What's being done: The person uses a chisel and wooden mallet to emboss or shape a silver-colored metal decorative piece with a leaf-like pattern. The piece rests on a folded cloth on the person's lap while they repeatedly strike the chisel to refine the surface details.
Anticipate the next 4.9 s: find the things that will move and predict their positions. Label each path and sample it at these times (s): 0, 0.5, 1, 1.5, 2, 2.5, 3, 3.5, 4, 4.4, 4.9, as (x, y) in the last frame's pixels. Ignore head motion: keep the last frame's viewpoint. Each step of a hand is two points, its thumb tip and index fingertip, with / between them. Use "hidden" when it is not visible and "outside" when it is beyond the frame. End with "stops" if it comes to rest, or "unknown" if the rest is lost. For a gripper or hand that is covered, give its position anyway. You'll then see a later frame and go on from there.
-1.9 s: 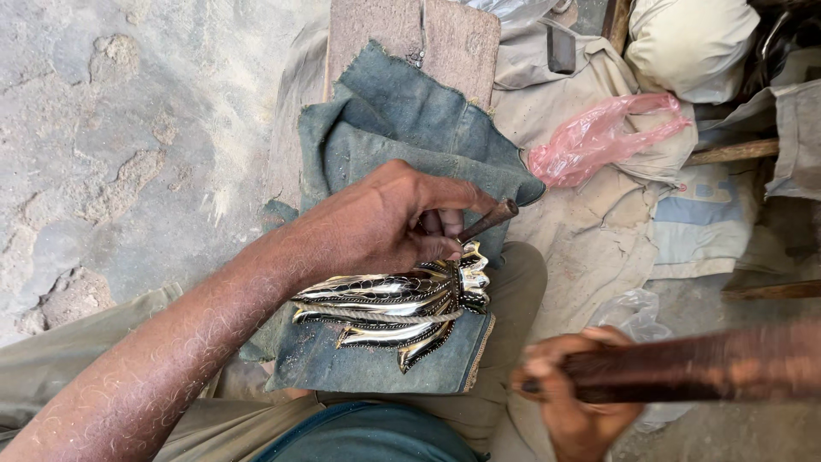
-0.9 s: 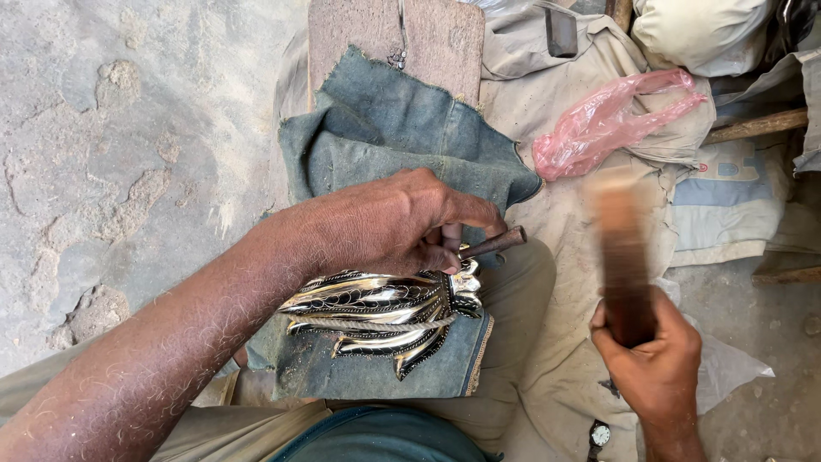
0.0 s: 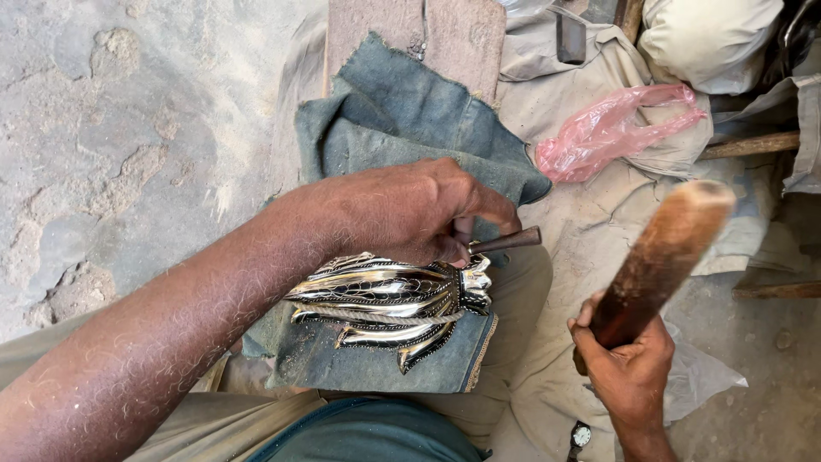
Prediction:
metal chisel: (503, 243) (502, 238) (492, 235) (491, 227) (485, 227) (483, 223) (482, 221) (483, 217) (475, 213) (473, 212) (469, 209)
wooden mallet stick: (654, 267) (594, 268) (674, 247) (705, 255) (674, 233) (601, 249) (683, 224) (600, 247) (658, 223) (627, 221) (689, 207)
left hand: (463, 260)/(522, 224) (459, 263)/(515, 231) (453, 263)/(511, 219) (458, 258)/(511, 209) (446, 253)/(502, 212) (441, 251)/(496, 211) (439, 249)/(490, 210) (443, 251)/(480, 213) (439, 245)/(481, 202) stops
right hand: (580, 325)/(594, 301) (585, 320)/(595, 300) (591, 316)/(603, 291) (586, 308)/(616, 281) (589, 302)/(600, 276) (596, 308)/(604, 278) (601, 303)/(611, 274) (599, 302)/(608, 279) (605, 298)/(614, 274) (605, 296)/(610, 273) (614, 287)/(631, 260)

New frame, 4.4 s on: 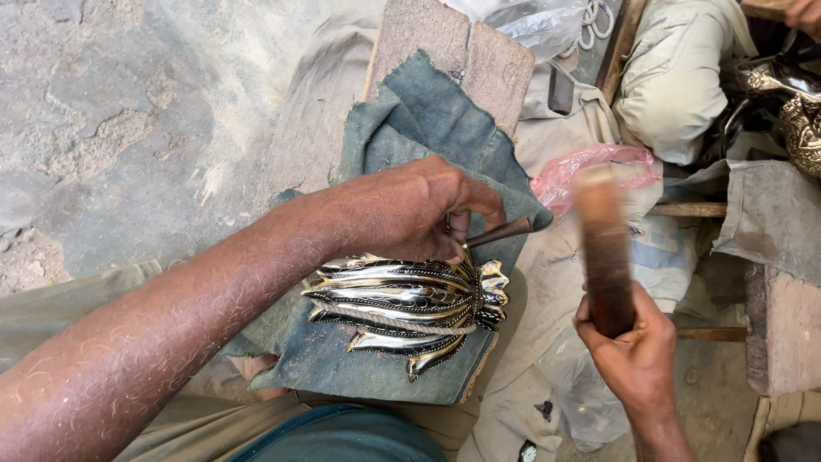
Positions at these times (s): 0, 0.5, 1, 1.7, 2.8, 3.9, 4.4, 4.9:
metal chisel: (494, 235) (492, 232) (416, 156) (298, 215) (392, 210) (390, 219) (378, 207) (381, 207)
wooden mallet stick: (604, 257) (659, 253) (537, 337) (490, 402) (633, 239) (530, 278) (531, 248) (572, 215)
left hand: (456, 260)/(498, 229) (456, 258)/(499, 226) (404, 201)/(428, 137) (310, 253)/(310, 211) (375, 249)/(401, 189) (368, 255)/(400, 202) (367, 247)/(392, 196) (357, 246)/(380, 196)
right hand: (578, 321)/(586, 301) (589, 313)/(607, 292) (502, 374)/(513, 358) (468, 372)/(476, 353) (560, 332)/(581, 279) (539, 333)/(544, 295) (531, 320)/(548, 288) (530, 307)/(543, 276)

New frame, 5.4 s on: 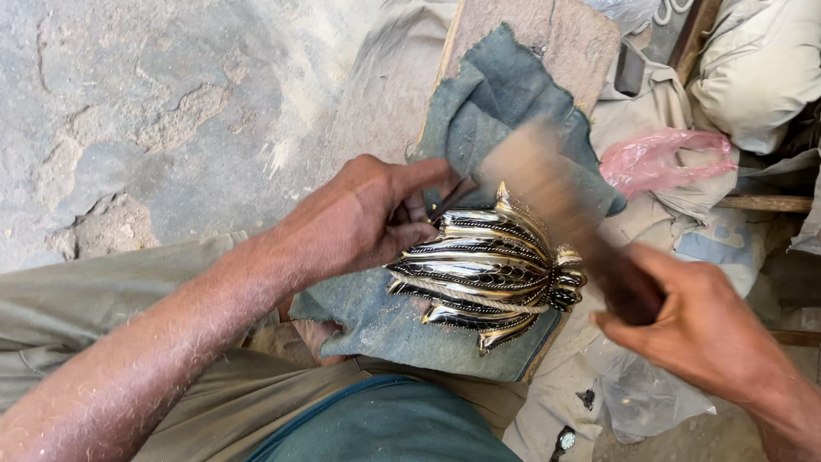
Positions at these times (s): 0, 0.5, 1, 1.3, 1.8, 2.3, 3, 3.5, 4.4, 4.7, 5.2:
metal chisel: (450, 200) (450, 212) (459, 220) (457, 219) (422, 150) (358, 228) (354, 271) (410, 406) (394, 388) (386, 395) (394, 394)
wooden mallet stick: (584, 237) (582, 227) (676, 221) (719, 239) (674, 265) (536, 412) (485, 440) stops
lotus-shaped metal ornament: (488, 267) (488, 267) (488, 267) (488, 267) (488, 267) (488, 267) (464, 288) (456, 286) (524, 283) (497, 271) (522, 270)
thin white rope: (466, 299) (466, 299) (466, 299) (466, 299) (466, 299) (431, 293) (445, 313) (398, 342) (397, 344) (356, 317) (364, 310)
left hand: (433, 236)/(452, 197) (433, 244)/(458, 201) (439, 244)/(469, 208) (433, 247)/(461, 209) (429, 192)/(429, 144) (359, 250)/(364, 223) (372, 293)/(346, 241) (405, 398)/(430, 363) (393, 372)/(416, 349) (391, 384)/(401, 369) (390, 390)/(416, 364)
right hand: (595, 312)/(614, 282) (583, 312)/(611, 293) (586, 310)/(608, 286) (589, 308)/(612, 299) (608, 316)/(622, 290) (512, 377)/(520, 356) (528, 232)/(529, 216) (541, 236)/(529, 219) (586, 349)/(596, 334) (571, 248)/(569, 230) (553, 292)/(551, 295)

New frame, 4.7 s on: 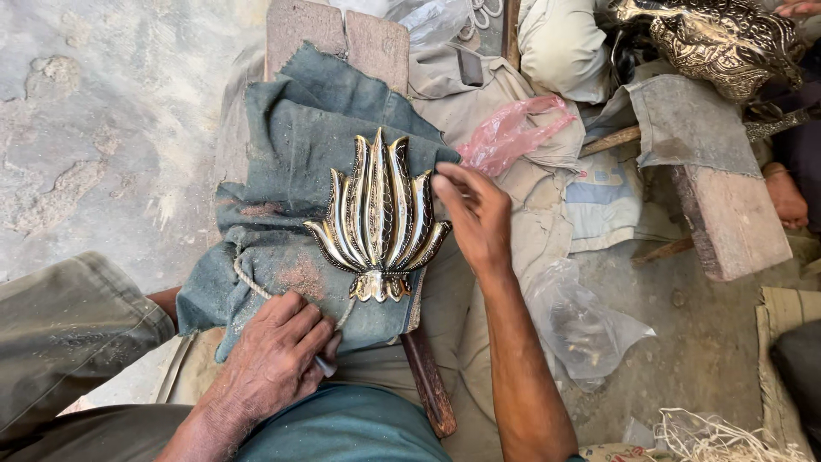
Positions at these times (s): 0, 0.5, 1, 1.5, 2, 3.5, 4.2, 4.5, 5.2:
metal chisel: (321, 363) (331, 362) (374, 368) (362, 300) (239, 124) (326, 259) (292, 196) (302, 193) (356, 206)
wooden mallet stick: (427, 380) (427, 380) (427, 380) (427, 380) (427, 380) (427, 380) (427, 380) (427, 380) (455, 330)
lotus-shaped metal ornament: (378, 216) (396, 207) (383, 219) (376, 214) (376, 214) (363, 202) (370, 207) stops
blue-green cloth: (314, 195) (314, 195) (314, 195) (314, 195) (330, 151) (346, 138) (335, 141) (346, 160) (346, 160)
thin white rope: (267, 294) (278, 291) (308, 300) (396, 280) (335, 268) (359, 227) (345, 201) (350, 205) (359, 198)
left hand: (325, 354)/(328, 334) (328, 361)/(343, 327) (376, 364)/(397, 337) (361, 285)/(383, 264) (294, 128)/(280, 106) (312, 256)/(329, 222) (288, 200)/(306, 176) (305, 192)/(316, 181) (350, 236)/(340, 228)
right hand: (443, 182)/(441, 171) (446, 227)/(448, 231) (420, 276)/(414, 257) (440, 260)/(450, 265) (463, 196)/(457, 176) (409, 259)/(415, 231) (334, 78)/(365, 46) (396, 75)/(406, 38) (444, 348)/(465, 287)

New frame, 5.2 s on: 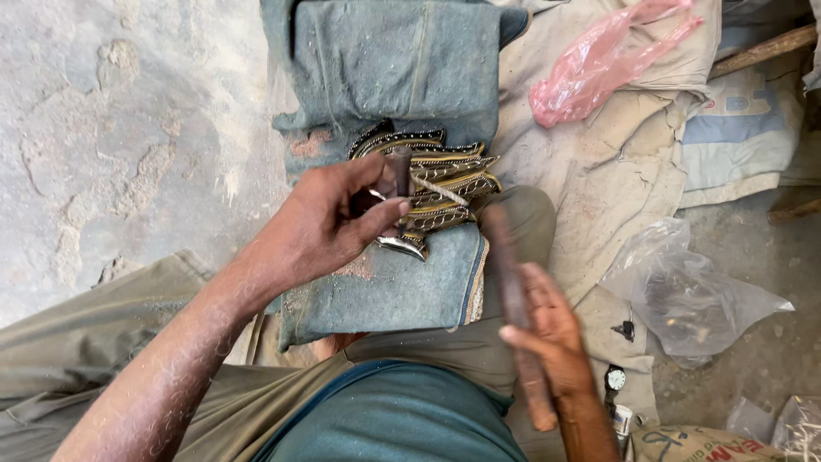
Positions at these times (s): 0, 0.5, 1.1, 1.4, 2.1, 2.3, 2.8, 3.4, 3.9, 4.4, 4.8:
metal chisel: (402, 182) (497, 242) (505, 266) (507, 274) (493, 272) (495, 268) (489, 265) (483, 263) (483, 257) (476, 255) (475, 254)
wooden mallet stick: (517, 314) (611, 334) (688, 367) (745, 377) (691, 337) (693, 338) (676, 323) (636, 312) (730, 322) (620, 299) (621, 294)
left hand: (396, 217)/(386, 207) (471, 259)/(498, 232) (480, 277)/(537, 255) (481, 278)/(527, 264) (469, 284)/(513, 266) (465, 282)/(508, 259) (464, 281)/(508, 255) (460, 279)/(501, 252) (455, 278)/(501, 245) (452, 277)/(497, 243) (448, 275)/(490, 244)
right hand: (506, 330)/(532, 263) (580, 363)/(602, 315) (602, 399)/(636, 379) (633, 395)/(672, 382) (632, 378)/(659, 369) (634, 373)/(659, 366) (629, 363)/(658, 347) (616, 349)/(649, 330) (613, 350)/(645, 326) (613, 345)/(642, 328) (616, 343)/(639, 328)

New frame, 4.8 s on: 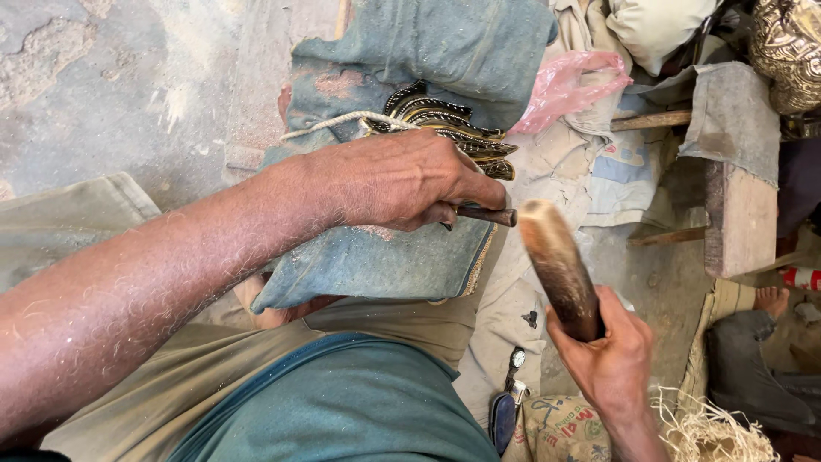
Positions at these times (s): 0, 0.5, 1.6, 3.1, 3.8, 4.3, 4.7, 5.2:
metal chisel: (484, 214) (480, 211) (475, 205) (463, 197) (466, 187) (455, 187) (451, 178) (447, 176)
wooden mallet stick: (562, 273) (608, 273) (652, 273) (642, 249) (568, 240) (619, 232) (576, 220) (666, 206)
left hand: (450, 231)/(501, 207) (450, 229)/(496, 204) (445, 223)/(491, 200) (433, 207)/(480, 183) (425, 202)/(455, 173) (425, 201)/(435, 174) (424, 197)/(438, 167) (423, 196)/(430, 164)
right hand: (548, 314)/(568, 303) (548, 307)/(571, 299) (555, 305)/(582, 291) (556, 291)/(583, 273) (565, 286)/(593, 261) (567, 282)/(586, 266) (578, 276)/(604, 255) (584, 272)/(613, 250)

